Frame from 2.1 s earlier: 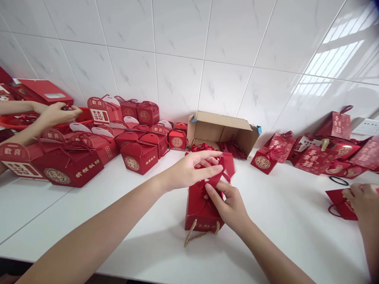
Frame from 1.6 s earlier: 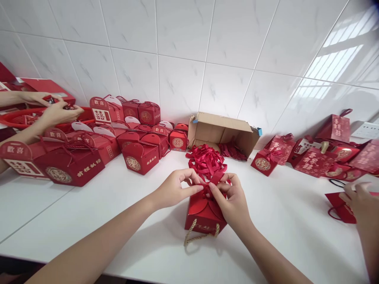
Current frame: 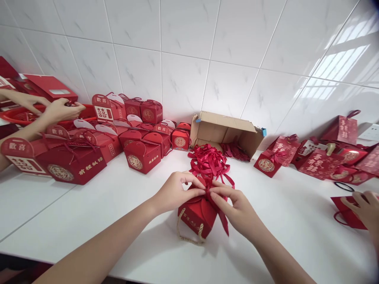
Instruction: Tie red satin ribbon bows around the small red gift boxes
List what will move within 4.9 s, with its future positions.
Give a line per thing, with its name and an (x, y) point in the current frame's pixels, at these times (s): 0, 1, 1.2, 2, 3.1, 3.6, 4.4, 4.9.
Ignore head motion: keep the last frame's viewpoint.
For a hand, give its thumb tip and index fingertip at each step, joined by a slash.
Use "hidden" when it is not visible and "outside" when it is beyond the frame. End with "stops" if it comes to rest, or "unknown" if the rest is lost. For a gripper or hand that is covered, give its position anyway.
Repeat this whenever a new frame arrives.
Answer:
red gift box with gold rope handles: (198, 215) (202, 222) (202, 222) (202, 221) (202, 222) (200, 224) stops
red satin ribbon: (210, 195) (200, 204) (198, 206) (203, 208) (203, 207) (207, 203) (209, 200) (209, 201)
left hand: (206, 191)/(206, 191) (199, 196)/(200, 201) (198, 195)/(200, 201) (202, 204)/(201, 209) (207, 200)/(200, 198) (210, 197)/(197, 199) (209, 194)/(197, 199) (209, 201)/(188, 198)
right hand: (210, 192)/(204, 195) (222, 202)/(200, 198) (217, 207)/(196, 205) (219, 204)/(198, 212) (217, 203)/(198, 214) (218, 196)/(218, 198) (220, 191)/(224, 190) (220, 189)/(232, 193)

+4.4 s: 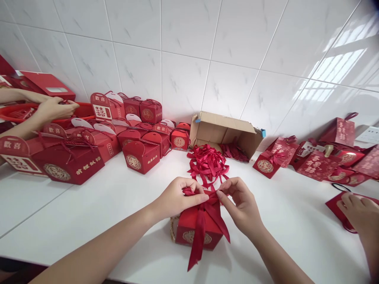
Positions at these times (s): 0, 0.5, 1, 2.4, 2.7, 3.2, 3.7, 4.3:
left hand: (209, 195)/(196, 200) (208, 202)/(188, 199) (207, 206)/(198, 203) (208, 207)/(190, 202) (209, 207)/(193, 203) (208, 206)/(193, 203) (210, 203)/(194, 202) (206, 196)/(192, 198)
right hand: (220, 192)/(224, 191) (220, 190)/(232, 194) (221, 187)/(223, 188) (221, 195)/(217, 190) (223, 194)/(218, 189) (225, 194)/(218, 189) stops

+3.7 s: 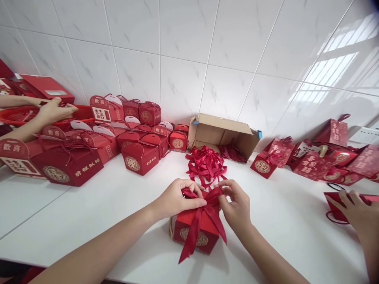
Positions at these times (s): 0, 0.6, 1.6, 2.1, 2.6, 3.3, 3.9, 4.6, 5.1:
red gift box with gold rope handles: (196, 227) (196, 223) (188, 214) (185, 207) (227, 187) (260, 171) stops
red satin ribbon: (206, 201) (203, 199) (191, 195) (187, 190) (233, 172) (267, 159) stops
red gift box with rounded flaps: (141, 156) (141, 156) (141, 156) (141, 156) (141, 156) (141, 159) (192, 185) (190, 184) (189, 191)
red satin ribbon: hidden hidden hidden hidden hidden hidden (226, 181) (219, 189) (272, 167)
left hand: (207, 203)/(192, 201) (203, 196)/(190, 198) (185, 166)/(190, 178) (177, 168)/(181, 175) (179, 169)/(183, 177) (145, 153)/(137, 146) (185, 188)/(193, 174) (184, 186)/(194, 172) (187, 190)/(196, 182)
right hand: (223, 196)/(218, 189) (221, 193)/(217, 186) (211, 224)/(212, 174) (195, 223)/(203, 179) unknown

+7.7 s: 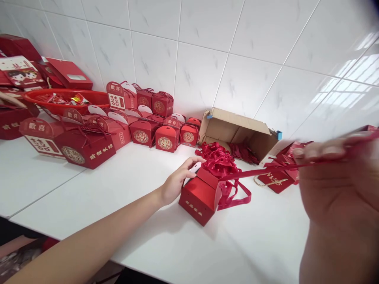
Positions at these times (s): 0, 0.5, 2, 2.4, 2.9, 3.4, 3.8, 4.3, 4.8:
red gift box with rounded flaps: (200, 197) (202, 202) (202, 199) (198, 196) (206, 198) (206, 198) (206, 198) (206, 197) (208, 188)
red satin ribbon: (266, 170) (207, 176) (190, 175) (193, 178) (202, 183) (205, 180) (203, 185) (201, 180) (202, 167)
left hand: (194, 176)/(205, 163) (194, 183)/(202, 164) (176, 158)/(174, 159) (198, 173)/(190, 175) (194, 186)/(180, 180) (193, 174)/(188, 168) (191, 180)/(185, 174) (174, 209)/(184, 213) (188, 162)/(192, 153)
right hand: (336, 142)/(316, 142) (208, 176)/(204, 182) (223, 205)/(220, 178) (220, 189)/(217, 170) (228, 175)/(225, 178) (229, 184)/(243, 191) (227, 188)/(241, 192) (238, 216)/(231, 215) (234, 167)/(233, 149)

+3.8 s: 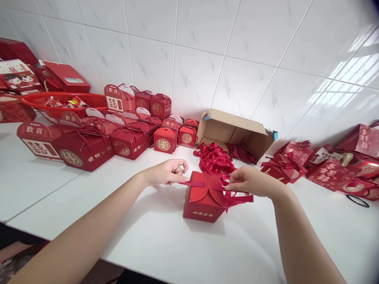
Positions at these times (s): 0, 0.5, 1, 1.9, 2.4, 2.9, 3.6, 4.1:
red gift box with rounded flaps: (204, 198) (204, 197) (206, 188) (208, 189) (208, 189) (211, 187) (210, 185) (213, 190)
red satin ribbon: (201, 185) (199, 181) (200, 168) (206, 168) (215, 168) (225, 165) (224, 164) (226, 169)
left hand: (189, 180)/(183, 175) (172, 209)/(182, 213) (186, 162)/(190, 154) (174, 141)/(177, 154) (181, 127)/(180, 134) unknown
right hand: (224, 188)/(238, 191) (236, 215)/(229, 214) (231, 166)/(230, 150) (242, 146)/(248, 153) (262, 140)/(264, 141) (272, 117)/(268, 123) (277, 113)/(270, 120) (280, 113)/(273, 119)

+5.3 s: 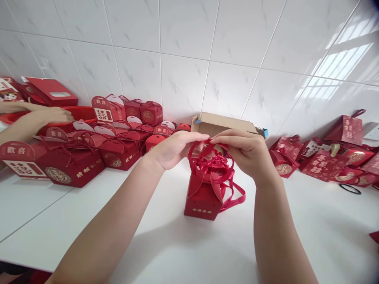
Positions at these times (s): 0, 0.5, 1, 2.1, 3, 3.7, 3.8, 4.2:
red satin ribbon: (208, 150) (209, 153) (204, 180) (204, 183) (206, 185) (216, 175) (213, 176) (207, 180)
left hand: (211, 136)/(202, 149) (188, 161)/(186, 156) unknown
right hand: (226, 142)/(209, 143) (251, 154)/(244, 154) (256, 188)/(254, 183) (213, 185)/(218, 183) (229, 187)/(236, 197) (232, 181)/(224, 178) (222, 183)/(216, 175) (215, 182)/(212, 184)

